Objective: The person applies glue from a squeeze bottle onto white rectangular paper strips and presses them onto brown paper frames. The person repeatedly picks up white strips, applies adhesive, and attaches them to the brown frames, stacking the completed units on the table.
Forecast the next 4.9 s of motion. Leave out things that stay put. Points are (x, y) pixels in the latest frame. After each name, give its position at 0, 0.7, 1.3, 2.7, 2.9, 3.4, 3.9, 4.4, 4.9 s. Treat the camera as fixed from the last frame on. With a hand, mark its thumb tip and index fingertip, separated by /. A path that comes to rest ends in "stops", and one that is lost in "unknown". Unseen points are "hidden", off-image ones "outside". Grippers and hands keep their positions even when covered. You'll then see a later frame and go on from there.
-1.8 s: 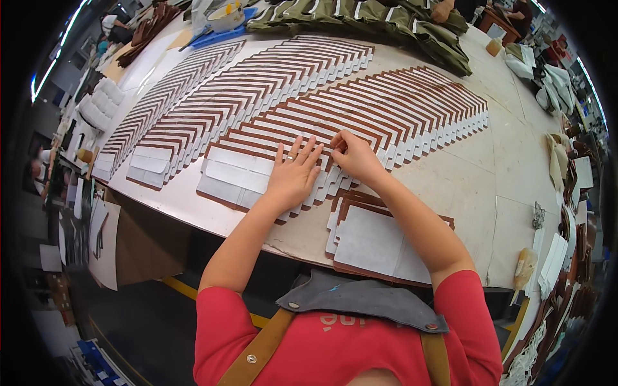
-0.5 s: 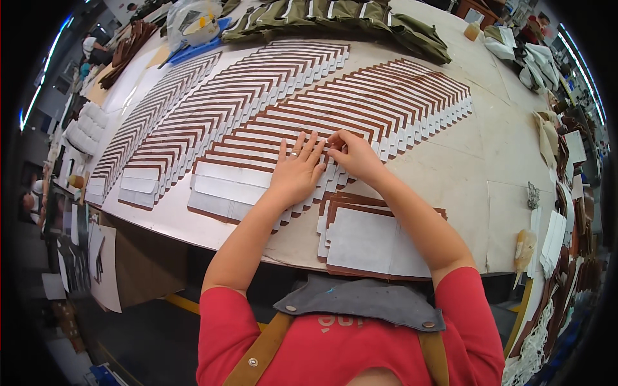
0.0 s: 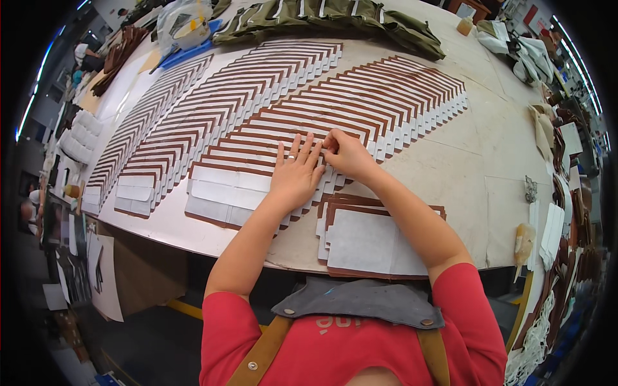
left hand: (321, 167)/(319, 141) (286, 148)/(286, 131) (287, 173)/(293, 168) (323, 118)/(326, 114) (328, 114)/(329, 112) (340, 103)/(336, 105) (346, 92)/(346, 91) (354, 82)/(353, 83) (359, 76)/(360, 75)
right hand: (329, 153)/(328, 147) (377, 157)/(372, 152) (438, 183)/(434, 176) (462, 204)/(459, 201) stops

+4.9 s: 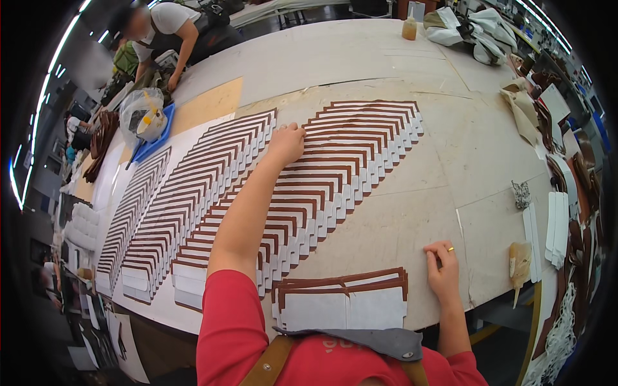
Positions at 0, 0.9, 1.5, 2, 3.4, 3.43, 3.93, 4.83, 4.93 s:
glue squeeze bottle: (519, 264) (519, 264) (519, 264) (519, 264) (519, 264) (519, 264) (518, 264) (471, 195) (469, 193)
white slotted paper strip: (532, 240) (532, 240) (532, 240) (532, 240) (557, 229) (558, 231) (428, 263) stops
left hand: (300, 138)/(302, 135) (315, 121)/(321, 117) (312, 118)/(320, 116) (314, 117)/(316, 104) (388, 305)/(412, 294) (394, 305)/(417, 294) (415, 268)/(414, 248) (413, 279)/(411, 259) (412, 279)/(411, 259)
right hand: (432, 252)/(429, 251) (432, 256)/(428, 254) (432, 256)/(428, 253) (431, 253)/(428, 251) (541, 245)/(541, 244) (545, 241)/(545, 241) (530, 246)/(539, 246) (478, 188)/(471, 184) (476, 185)/(469, 184)

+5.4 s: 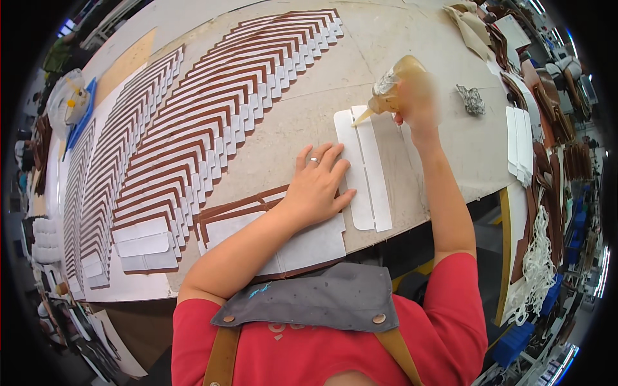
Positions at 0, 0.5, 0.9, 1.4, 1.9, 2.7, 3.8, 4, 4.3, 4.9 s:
glue squeeze bottle: (397, 88) (411, 142) (430, 152) (402, 75) (415, 145) (475, 134) (414, 81) (417, 95) (425, 130) (480, 159)
right hand: (402, 81)/(400, 82) (414, 139)/(412, 133) (443, 153)/(426, 142) (401, 71)/(405, 69) (414, 148)/(414, 133) (493, 152)/(475, 121) (409, 81)/(421, 74) (415, 91)/(422, 87) (426, 127)/(428, 119) (504, 158)/(471, 137)

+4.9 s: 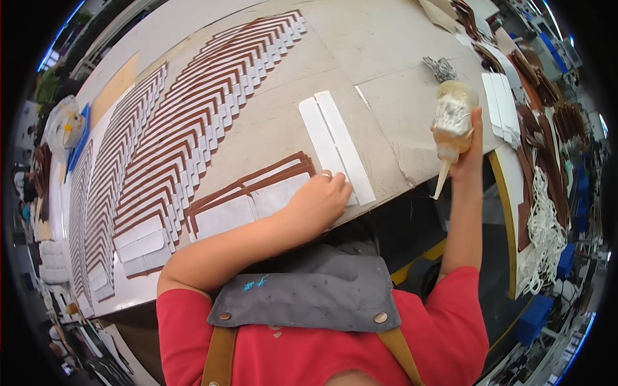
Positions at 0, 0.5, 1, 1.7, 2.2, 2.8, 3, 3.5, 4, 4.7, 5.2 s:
glue squeeze bottle: (454, 120) (434, 136) stops
white slotted paper strip: (336, 148) (308, 129) (241, 188) (260, 214) (264, 213) (264, 214) (261, 214) stops
left hand: (335, 209)/(335, 194) (289, 159)/(286, 140) (200, 221)/(194, 209) (220, 240)/(215, 228) (223, 239)/(218, 226) (224, 240)/(218, 226) (220, 242)/(216, 228) (220, 245)/(214, 229) (257, 234)/(251, 222) (257, 235)/(251, 219) (272, 239)/(263, 206)
right hand: (477, 111)/(441, 100) (375, 139)/(385, 110) (324, 165)/(332, 139) (328, 206)/(317, 194) (331, 207)/(318, 196) (332, 206)/(319, 194) (328, 208)/(312, 191) (330, 204)/(319, 189) (274, 190)/(270, 182) (275, 196)/(271, 193) (271, 191)/(272, 185)

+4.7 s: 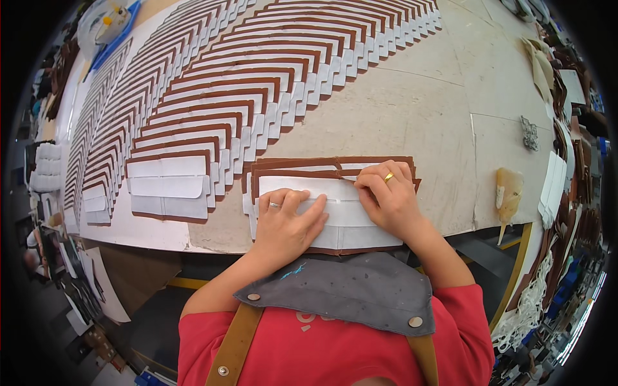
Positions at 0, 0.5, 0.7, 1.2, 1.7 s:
white slotted paper strip: (334, 201) (334, 199) (335, 199) (336, 207) (313, 199)
brown frame with white backing: (336, 211) (335, 210) (335, 210) (336, 216) (312, 210)
left hand: (320, 218)/(323, 200) (338, 230)/(345, 192) (307, 217)/(301, 176) (263, 194)/(243, 160) (237, 193)/(223, 165)
right hand: (362, 188)/(363, 185) (357, 179)/(363, 174) (359, 179)/(363, 175) (367, 186)/(373, 185) (369, 183)/(372, 169)

